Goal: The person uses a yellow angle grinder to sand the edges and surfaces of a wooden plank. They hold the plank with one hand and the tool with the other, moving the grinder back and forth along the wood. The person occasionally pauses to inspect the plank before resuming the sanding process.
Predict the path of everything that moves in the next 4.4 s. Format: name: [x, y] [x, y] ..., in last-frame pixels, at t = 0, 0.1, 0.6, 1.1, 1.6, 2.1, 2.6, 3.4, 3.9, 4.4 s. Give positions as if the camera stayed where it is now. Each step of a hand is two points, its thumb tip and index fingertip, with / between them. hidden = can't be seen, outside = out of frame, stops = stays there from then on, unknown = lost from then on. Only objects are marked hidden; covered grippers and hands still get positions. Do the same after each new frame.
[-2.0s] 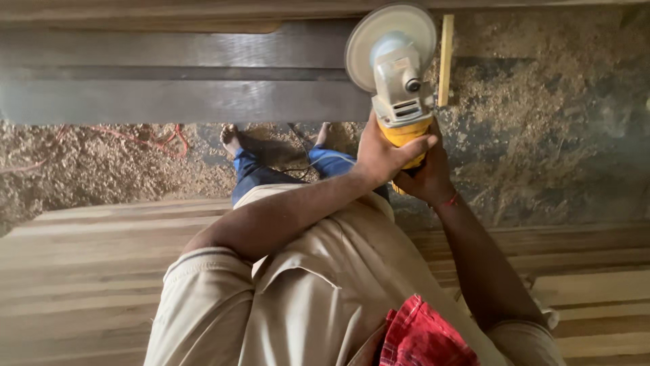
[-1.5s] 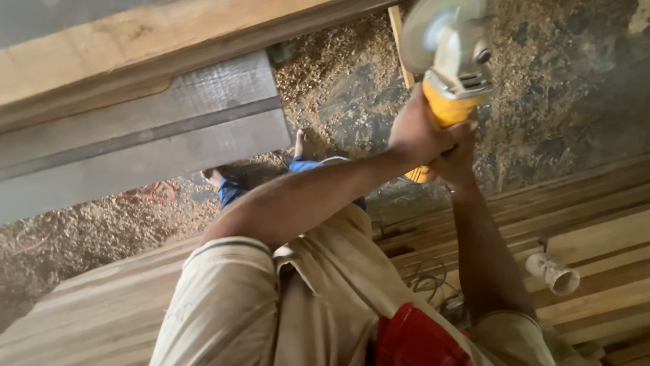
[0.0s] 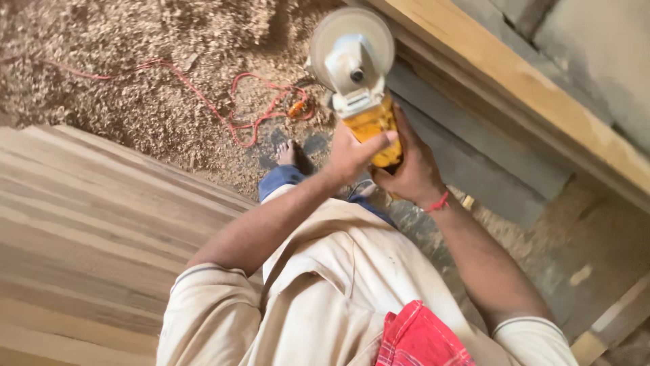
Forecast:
yellow angle grinder: [363, 107] [315, 74] [179, 13] [348, 77] [617, 260] outside outside outside [561, 213] [379, 91]
long grooved wooden plank: [513, 86] [513, 86] [513, 86] [513, 86] [513, 86] [513, 86] [492, 124] [533, 156] [499, 107] [499, 107]
left hand: [390, 137]/[384, 109] [345, 103]/[341, 75] [195, 31]/[208, 5] [362, 97]/[363, 81] [619, 280]/[613, 265] [634, 276]/[644, 244] [532, 168]/[549, 122] [539, 208]/[551, 165] [571, 223]/[558, 215] [390, 86]/[400, 76]
right hand: [374, 166]/[398, 102] [338, 140]/[350, 66] [235, 92]/outside [355, 158]/[382, 65] [599, 310]/[642, 263] [648, 346]/outside outside/[642, 348] [629, 318]/[646, 292] [549, 253]/[569, 207] [386, 125]/[398, 66]

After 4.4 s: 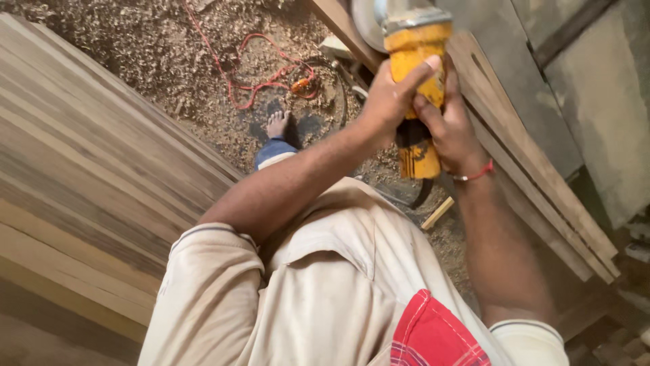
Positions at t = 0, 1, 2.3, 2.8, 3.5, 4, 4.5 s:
yellow angle grinder: [416, 66] outside [515, 254] [452, 81] outside [490, 203] [527, 323]
left hand: [430, 62]/[437, 59] outside [526, 273]/[506, 254] [467, 93]/[458, 85] outside [499, 218]/[483, 212] [536, 337]/[520, 324]
right hand: [416, 97]/[437, 50] [336, 3]/outside [505, 274]/[525, 256] [438, 118]/[469, 84] outside [476, 225]/[505, 211] [522, 331]/[530, 329]

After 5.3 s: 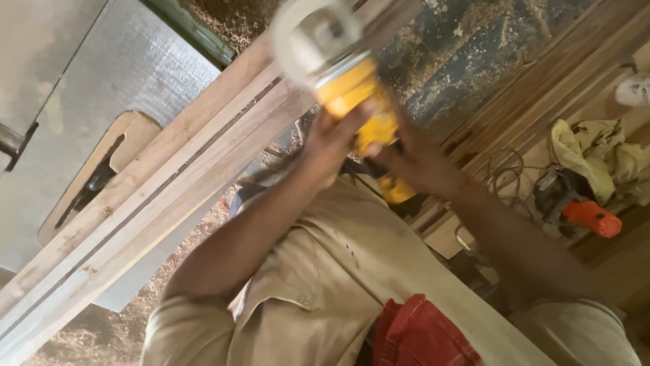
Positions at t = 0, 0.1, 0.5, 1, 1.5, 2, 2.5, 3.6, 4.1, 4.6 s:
yellow angle grinder: [350, 97] [387, 73] [423, 58] [287, 161] [143, 269] outside outside [477, 33] [412, 77] [441, 61]
left hand: [365, 109]/[366, 94] [402, 81]/[400, 70] [444, 58]/[431, 42] [298, 170]/[296, 144] [148, 277]/[154, 247] outside/[19, 358] outside [513, 17]/[514, 3] [431, 86]/[427, 73] [463, 62]/[448, 54]
right hand: [369, 147]/[383, 82] [399, 127]/[419, 75] [424, 107]/[438, 53] [309, 204]/[307, 142] [170, 306]/[144, 256] outside/[22, 359] outside [477, 73]/[479, 33] [414, 132]/[429, 81] [439, 109]/[459, 56]

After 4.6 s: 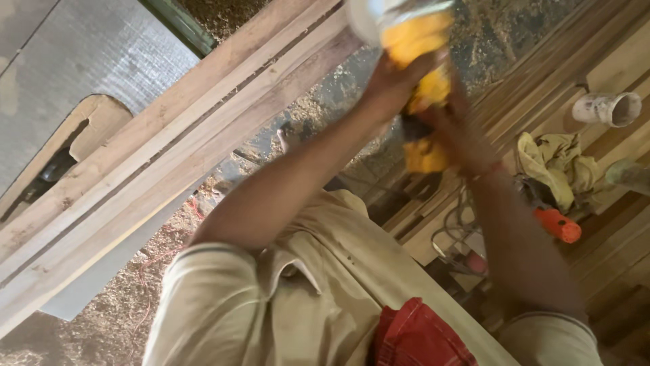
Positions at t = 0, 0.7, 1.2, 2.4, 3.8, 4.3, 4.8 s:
yellow angle grinder: [418, 56] [416, 42] [387, 44] [310, 96] [152, 203] outside outside
left hand: [438, 56]/[425, 51] [437, 43]/[425, 38] [410, 48]/[407, 40] [330, 100]/[328, 87] [161, 208]/[162, 183] outside outside
right hand: [416, 100]/[435, 52] [417, 90]/[437, 41] [401, 98]/[422, 43] [334, 143]/[343, 75] [187, 242]/[156, 185] outside outside

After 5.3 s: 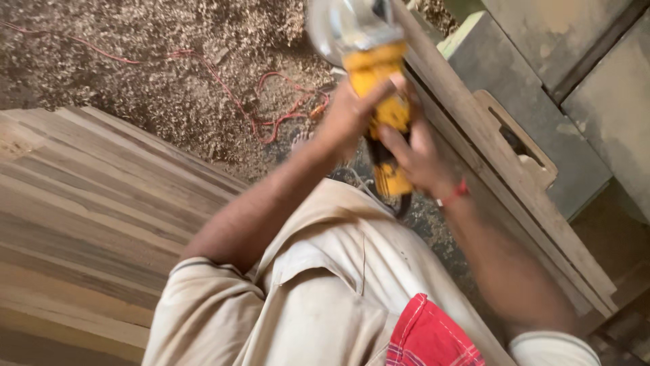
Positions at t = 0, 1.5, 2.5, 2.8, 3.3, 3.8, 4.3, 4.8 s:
yellow angle grinder: [376, 79] [385, 39] [523, 279] [552, 335] [580, 318] [520, 234] [335, 104] [442, 164]
long grooved wooden plank: [477, 153] [477, 153] [477, 153] [457, 176] [461, 165] [472, 164] stops
left hand: [396, 80]/[393, 64] [382, 6]/[383, 5] [411, 153]/[466, 98] [400, 139]/[461, 114] [423, 163]/[463, 125] [505, 262]/[482, 227] [326, 90]/[340, 78] [451, 182]/[450, 170]
right hand: [379, 125]/[394, 78] [373, 51]/[385, 17] [511, 300]/[517, 286] [544, 347]/[532, 335] [566, 331]/[557, 320] [503, 258]/[521, 239] [328, 139]/[346, 94] [431, 212]/[463, 168]

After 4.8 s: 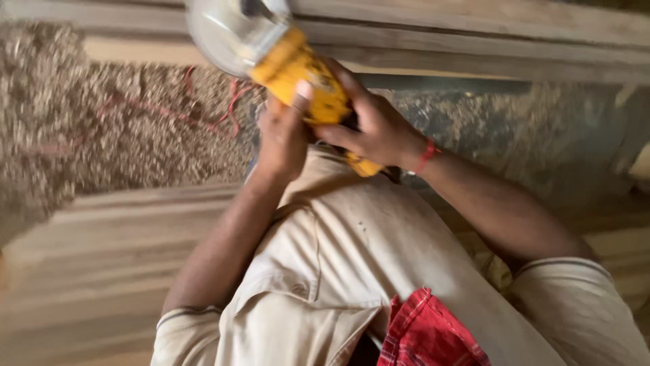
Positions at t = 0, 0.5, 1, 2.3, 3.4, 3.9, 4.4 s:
yellow angle grinder: [291, 73] [616, 110] outside [132, 145] [137, 128] [196, 131] [259, 134]
long grooved wooden plank: [396, 36] [396, 36] [388, 30] [157, 102] stops
left hand: [303, 91]/[313, 72] [323, 87]/[286, 4] [248, 78]/[199, 26] [147, 152]/[147, 125] [150, 138]/[158, 112] [211, 143]/[207, 114] [281, 146]/[269, 118]
right hand: [319, 135]/[328, 59] [609, 132]/[607, 109] outside/[642, 129] [183, 197]/[161, 118] [185, 176]/[168, 106] [236, 182]/[222, 115] [276, 187]/[278, 125]

